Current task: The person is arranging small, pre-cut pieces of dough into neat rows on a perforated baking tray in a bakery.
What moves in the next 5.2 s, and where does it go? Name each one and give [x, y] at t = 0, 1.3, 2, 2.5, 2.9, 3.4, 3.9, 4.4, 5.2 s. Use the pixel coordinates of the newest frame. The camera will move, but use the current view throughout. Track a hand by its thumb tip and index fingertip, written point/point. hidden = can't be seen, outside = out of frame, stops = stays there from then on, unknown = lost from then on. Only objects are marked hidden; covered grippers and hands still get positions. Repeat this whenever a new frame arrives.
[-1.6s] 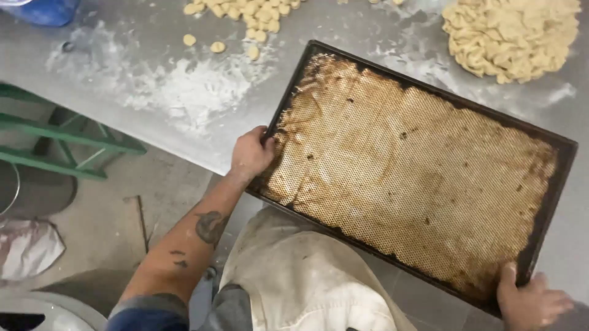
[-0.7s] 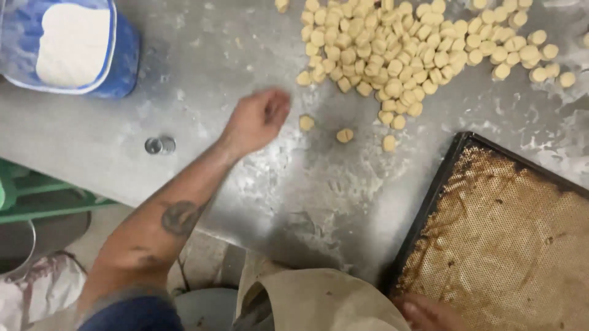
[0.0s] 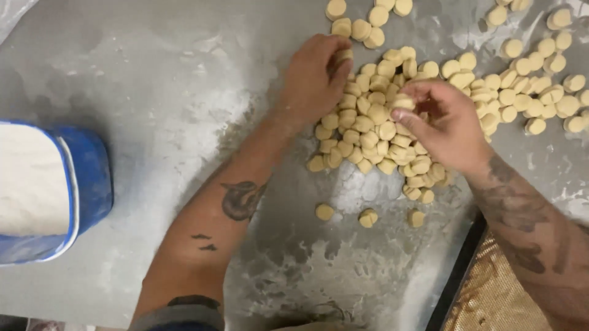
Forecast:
stack of dough discs: [342, 59] [323, 17] [340, 53] [341, 48] [441, 188] [513, 229] [504, 215] [496, 230] hidden
stack of dough discs: [402, 105] [381, 8] [468, 166] outside outside [540, 239] [527, 227] [525, 251] [514, 261]
left hand: [348, 60]/[349, 46] [327, 29]/outside [348, 74]/[358, 18] [348, 67]/[343, 19] [457, 197]/[460, 167] [511, 236]/[523, 227] [498, 222]/[507, 213] [490, 237]/[500, 228] [500, 246]/[500, 238]
right hand: [396, 114]/[398, 95] outside/[389, 5] [458, 187]/[478, 148] outside/[507, 320] outside [521, 240]/[545, 234] [514, 224]/[534, 222] [512, 239]/[525, 236] [507, 263]/[520, 254]

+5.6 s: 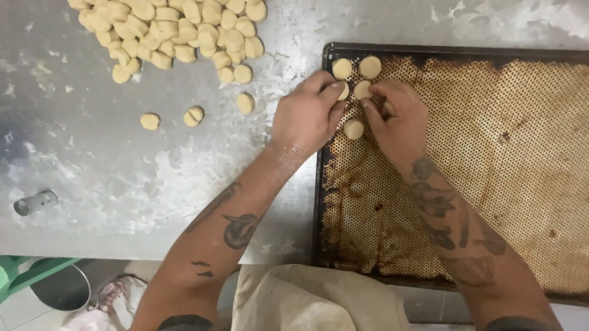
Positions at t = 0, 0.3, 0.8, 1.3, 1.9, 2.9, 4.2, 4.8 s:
stack of dough discs: hidden hidden [308, 109] [343, 114] hidden hidden hidden hidden
stack of dough discs: hidden hidden hidden hidden hidden hidden [148, 33] [167, 91]
round dough disc: [353, 129] [353, 129] [353, 125] [361, 111] stops
left hand: [341, 100]/[344, 85] [334, 75]/[334, 74] [319, 115]/[319, 88] [338, 125]/[345, 107] [347, 152]/[350, 139] [141, 127]/[137, 111] [99, 32]/[96, 15] [40, 28]/outside
right hand: [365, 98]/[372, 86] [371, 102]/[367, 89] [361, 127]/[367, 109] [363, 121]/[366, 109] [362, 150]/[365, 129] [189, 99]/[190, 76] [158, 51]/[141, 27] [164, 111]/[163, 72]

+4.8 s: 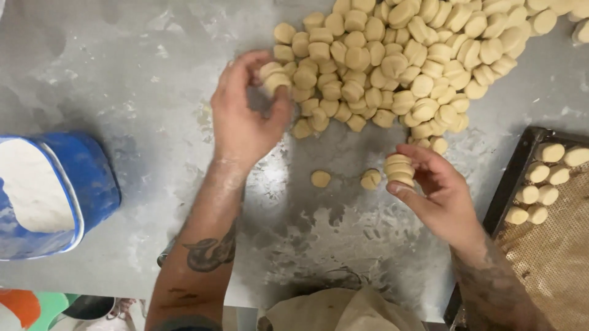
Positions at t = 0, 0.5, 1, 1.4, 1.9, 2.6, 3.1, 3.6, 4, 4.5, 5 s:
stack of dough discs: [274, 78] [317, 104] [386, 207] [512, 257] hidden hidden hidden [514, 261] [517, 271] [520, 283] hidden
stack of dough discs: [399, 171] [449, 175] [516, 278] [558, 256] [567, 229] [574, 240] [562, 256] [552, 268] [541, 271] [528, 276] hidden
left hand: [284, 94]/[275, 62] [319, 111]/[320, 88] [399, 225]/[397, 192] [520, 262]/[542, 244] [527, 217]/[535, 210] [531, 231]/[541, 221] [510, 253]/[534, 241] [513, 265]/[531, 254] [510, 259]/[523, 254] [511, 284]/[528, 275] [506, 296]/[518, 285]
right hand: [390, 190]/[397, 150] [445, 188]/[445, 162] [515, 283]/[505, 248] [531, 249]/[555, 236] [551, 218]/[559, 210] [554, 229]/[568, 222] [548, 254]/[560, 243] [538, 263]/[550, 257] [512, 254]/[532, 248] [521, 278]/[535, 266] [516, 284]/[527, 274]

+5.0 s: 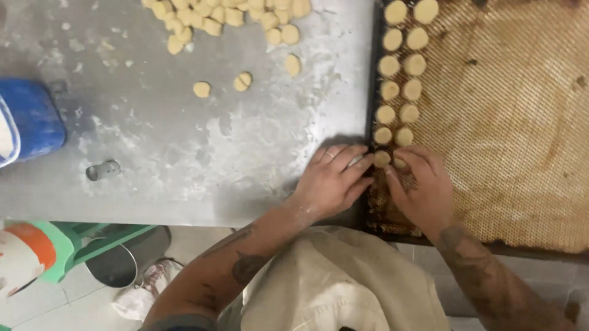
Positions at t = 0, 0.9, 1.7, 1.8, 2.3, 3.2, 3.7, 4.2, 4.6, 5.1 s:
stack of dough discs: hidden hidden outside outside outside [248, 43] [322, 160] [386, 187] [372, 211] [382, 204]
stack of dough discs: hidden [287, 56] [282, 25] [284, 28] [316, 112] [330, 209] [426, 212] [417, 194] [409, 208] [412, 216]
left hand: [368, 174]/[371, 156] [240, 0]/outside [246, 9]/outside [233, 3]/outside outside [249, 57]/[247, 20] [338, 165]/[339, 135] [381, 194]/[387, 179] [383, 219]/[375, 199] [375, 217]/[383, 202]
right hand: [383, 163]/[389, 149] [283, 66]/[294, 46] [284, 44]/[282, 15] [288, 47]/[289, 19] [309, 126]/[325, 96] [322, 220]/[341, 196] [407, 216]/[422, 191] [401, 192]/[413, 182] [402, 213]/[408, 198] [409, 218]/[408, 206]

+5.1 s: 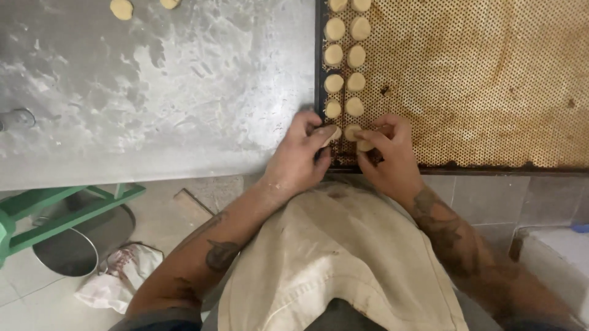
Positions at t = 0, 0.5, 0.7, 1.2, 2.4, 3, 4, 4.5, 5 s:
stack of dough discs: [364, 143] [351, 153] [349, 156] hidden hidden hidden hidden hidden hidden
left hand: [326, 149]/[333, 130] [333, 158]/[334, 151] [329, 161]/[332, 156] outside outside outside outside outside outside
right hand: [361, 147]/[359, 132] [352, 162]/[349, 150] [353, 159]/[353, 146] [223, 37]/[238, 30] outside outside outside outside outside

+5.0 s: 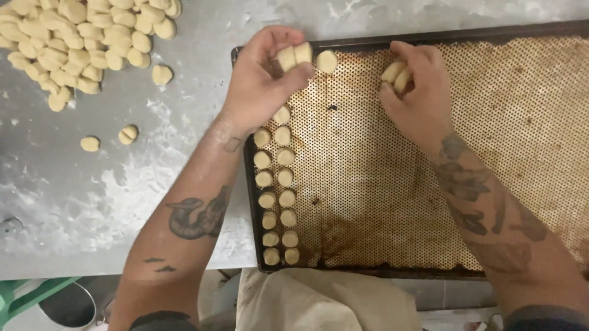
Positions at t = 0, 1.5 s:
stack of dough discs: [294, 57] [290, 68]
stack of dough discs: [397, 75] [420, 148]
left hand: [312, 71]/[304, 44] [295, 81]/[296, 55]
right hand: [386, 84]/[390, 51] [406, 152]/[411, 128]

